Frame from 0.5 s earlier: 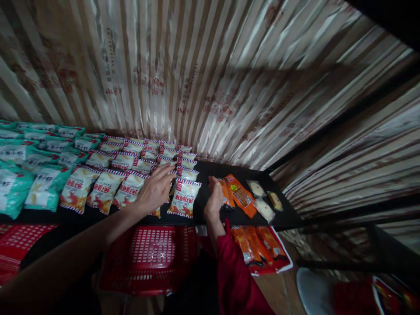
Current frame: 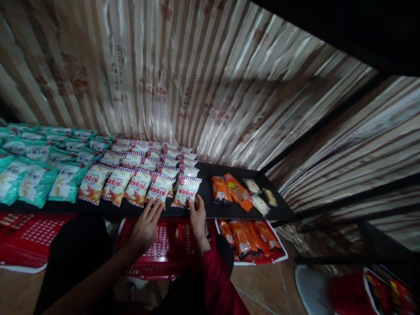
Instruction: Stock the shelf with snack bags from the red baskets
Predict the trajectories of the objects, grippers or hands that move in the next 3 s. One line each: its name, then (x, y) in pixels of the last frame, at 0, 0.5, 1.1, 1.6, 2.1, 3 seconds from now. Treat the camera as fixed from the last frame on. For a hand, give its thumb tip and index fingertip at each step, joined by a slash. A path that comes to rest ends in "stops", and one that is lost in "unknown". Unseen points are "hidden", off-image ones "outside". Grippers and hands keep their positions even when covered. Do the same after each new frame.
left hand: (153, 222)/(163, 208) (152, 221)/(163, 207) (152, 221)/(163, 207) (154, 221)/(164, 208) (157, 213)/(164, 199) (140, 217)/(145, 202)
right hand: (191, 200)/(197, 194) (185, 200)/(186, 195) (184, 197)/(187, 191) (185, 196)/(189, 189) (194, 189)/(197, 184) (189, 191)/(191, 180)

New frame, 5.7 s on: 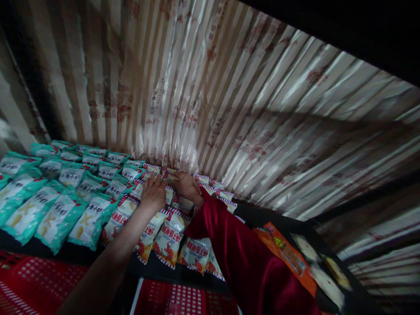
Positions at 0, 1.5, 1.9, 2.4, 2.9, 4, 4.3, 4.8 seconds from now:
left hand: (162, 189)/(165, 181) (168, 171)/(171, 172) (175, 174)/(173, 176) (174, 175)/(171, 176) (180, 172)/(178, 175) (182, 173)/(183, 174) (181, 173)/(182, 174) (186, 176)/(186, 178)
right hand: (175, 180)/(172, 178) (182, 171)/(181, 174) (177, 166)/(175, 174) (175, 166)/(172, 175) (192, 175)/(189, 175) (189, 173)/(188, 174) unknown

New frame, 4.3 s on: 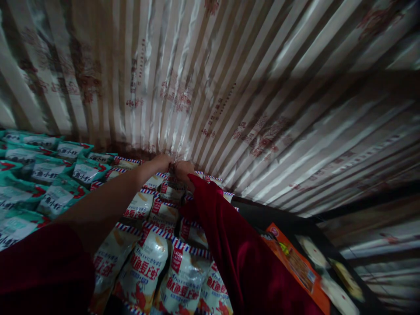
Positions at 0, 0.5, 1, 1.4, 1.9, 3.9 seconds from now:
white shrimp snack bag with striped edges: (174, 176) (175, 178) (176, 184) (177, 183) (176, 183) (174, 192)
left hand: (167, 168)/(168, 169) (172, 173)/(173, 176) (164, 185)/(168, 191) (163, 186)/(165, 193) (166, 184)/(166, 189) (162, 204)/(159, 209)

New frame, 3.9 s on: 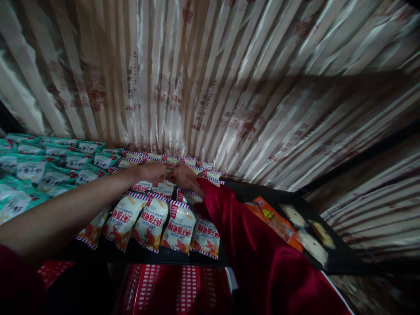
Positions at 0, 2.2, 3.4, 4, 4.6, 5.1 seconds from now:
white shrimp snack bag with striped edges: (171, 171) (171, 171) (186, 171) stops
left hand: (162, 179)/(160, 183) (180, 173)/(181, 177) (180, 167)/(179, 163) (181, 162)/(181, 160) unknown

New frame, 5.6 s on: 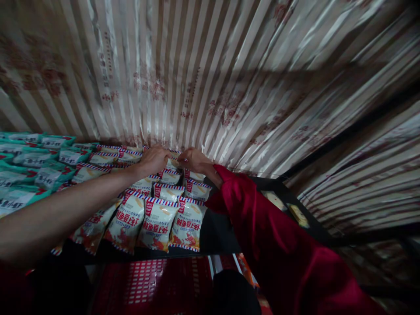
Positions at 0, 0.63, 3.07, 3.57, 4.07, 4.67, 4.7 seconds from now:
left hand: (167, 158)/(171, 160) (158, 188)/(162, 190) (185, 162)/(186, 164) (183, 163)/(187, 164) (181, 166)/(186, 167) stops
right hand: (181, 163)/(177, 166) (178, 187)/(175, 189) (207, 162)/(196, 168) unknown

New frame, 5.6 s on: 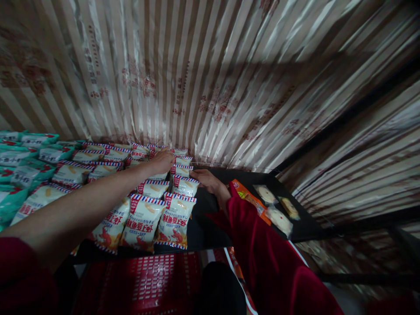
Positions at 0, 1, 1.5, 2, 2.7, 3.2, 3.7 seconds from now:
left hand: (171, 162)/(172, 167) (176, 170)/(174, 176) (173, 175)/(173, 179) (171, 173)/(170, 179) (169, 173)/(169, 177) (163, 234)/(173, 226) (143, 266)/(157, 245)
right hand: (188, 172)/(187, 176) (195, 200)/(194, 197) (190, 205)/(188, 202) (187, 209)/(183, 204) (190, 210)/(185, 207) (195, 213)/(195, 208) (178, 235)/(182, 224)

